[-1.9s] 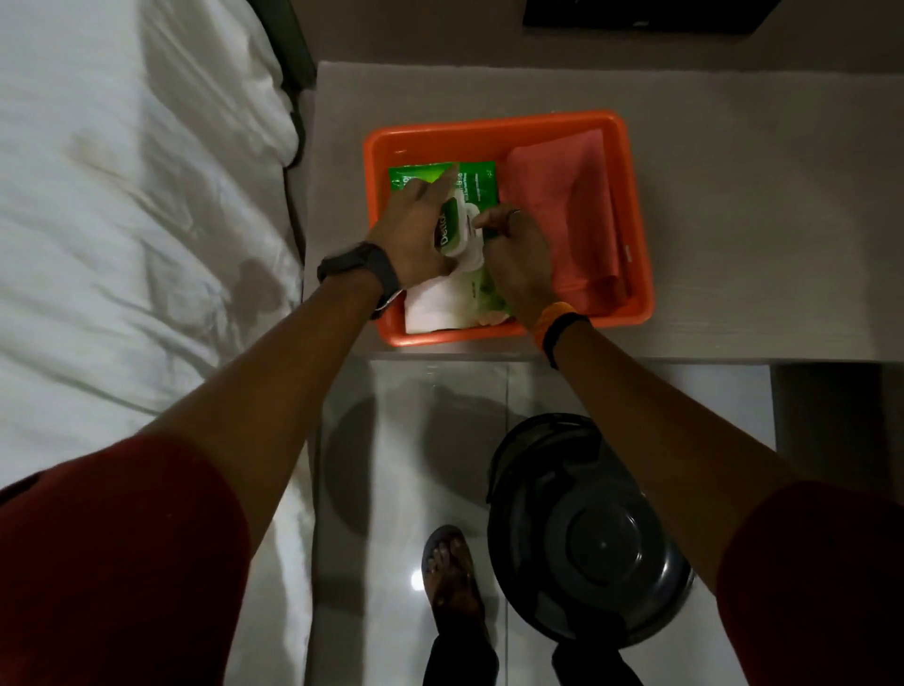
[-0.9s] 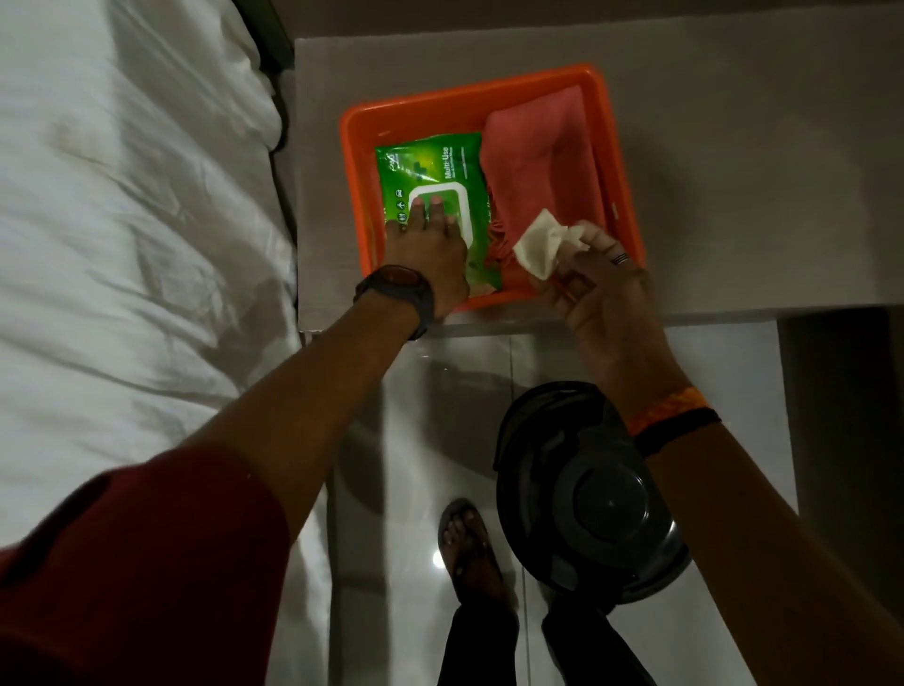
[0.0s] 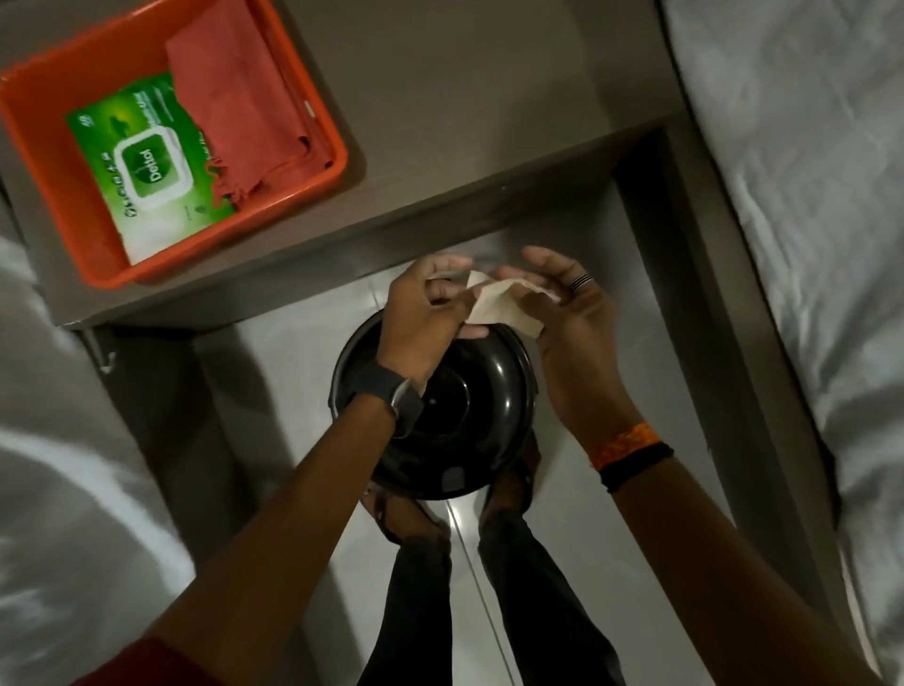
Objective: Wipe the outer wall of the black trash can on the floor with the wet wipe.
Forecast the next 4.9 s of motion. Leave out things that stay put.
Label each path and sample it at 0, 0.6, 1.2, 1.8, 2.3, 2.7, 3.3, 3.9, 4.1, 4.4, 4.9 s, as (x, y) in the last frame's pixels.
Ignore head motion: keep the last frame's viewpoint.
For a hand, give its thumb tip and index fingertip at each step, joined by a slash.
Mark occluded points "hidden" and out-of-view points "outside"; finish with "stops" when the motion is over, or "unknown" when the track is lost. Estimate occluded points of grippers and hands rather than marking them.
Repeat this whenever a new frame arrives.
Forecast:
black pedal trash can: (438, 403) (438, 403) (420, 396) (423, 389) (425, 388) (427, 387) (432, 404) (436, 377) (435, 380) (450, 389) (447, 401)
white wet wipe: (503, 303) (590, 316) (501, 359) (427, 359) (447, 364) (463, 351) (458, 412) (510, 324) (497, 332) (538, 343) (535, 345)
left hand: (483, 289)/(469, 266) (547, 371)/(553, 326) (464, 452)/(473, 416) (420, 480)/(428, 447) (428, 469)/(435, 436) (436, 455)/(439, 418) (445, 440)/(437, 404) (466, 354)/(469, 340) (490, 339)/(469, 350) (476, 335)/(449, 369) (494, 329)/(478, 352)
right hand: (524, 287)/(523, 262) (592, 314)/(593, 313) (517, 381)/(504, 368) (429, 390)/(413, 372) (450, 402)/(440, 368) (465, 380)/(457, 347) (472, 435)/(466, 393) (515, 335)/(510, 319) (491, 351)/(479, 323) (537, 364)/(543, 342) (537, 357)/(532, 348)

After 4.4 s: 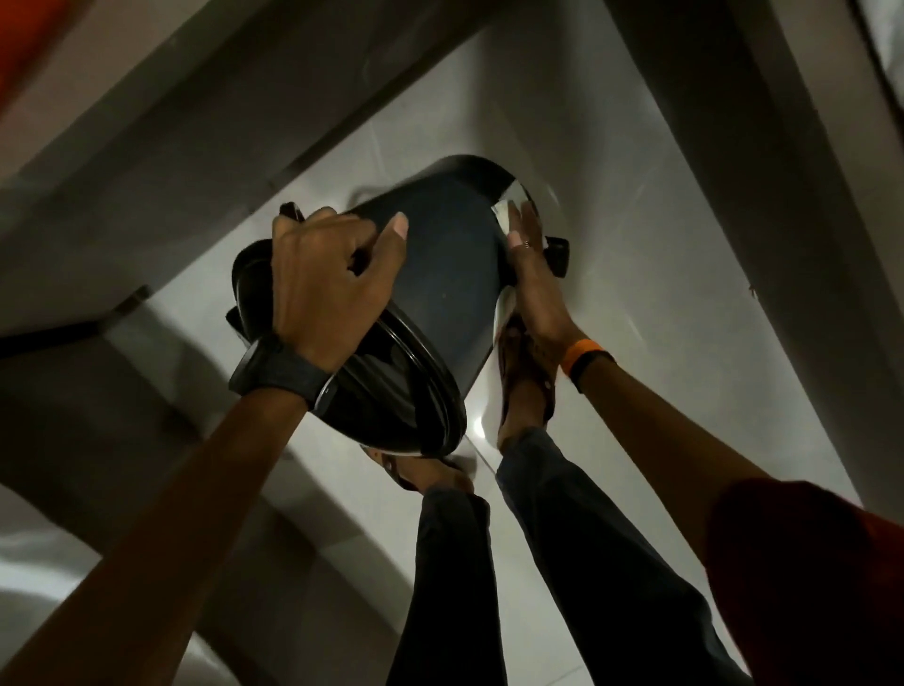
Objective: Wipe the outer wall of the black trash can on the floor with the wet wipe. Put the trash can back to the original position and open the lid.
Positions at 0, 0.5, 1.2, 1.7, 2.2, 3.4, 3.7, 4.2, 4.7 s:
black pedal trash can: (400, 308) (400, 325) (428, 329) (417, 315) (413, 317) (436, 307) (436, 315) (377, 309) (392, 236)
white wet wipe: (508, 209) (508, 216) (513, 286) (505, 244) (493, 243) (539, 190) (547, 209) (517, 236) (502, 359)
left hand: (396, 213)/(368, 280) (418, 194)/(408, 240) (401, 230)/(372, 273) (314, 180)/(319, 248) (442, 258)/(410, 294) (464, 212)/(441, 238) (501, 342)/(462, 359) (437, 285)/(396, 320) (460, 355)/(420, 265)
right hand: (513, 239)/(517, 206) (513, 230)/(505, 221) (518, 314)/(505, 276) (511, 269)/(511, 229) (513, 246)/(486, 223) (540, 199)/(534, 184) (538, 232)/(530, 208) (514, 256)/(504, 251) (526, 349)/(521, 348)

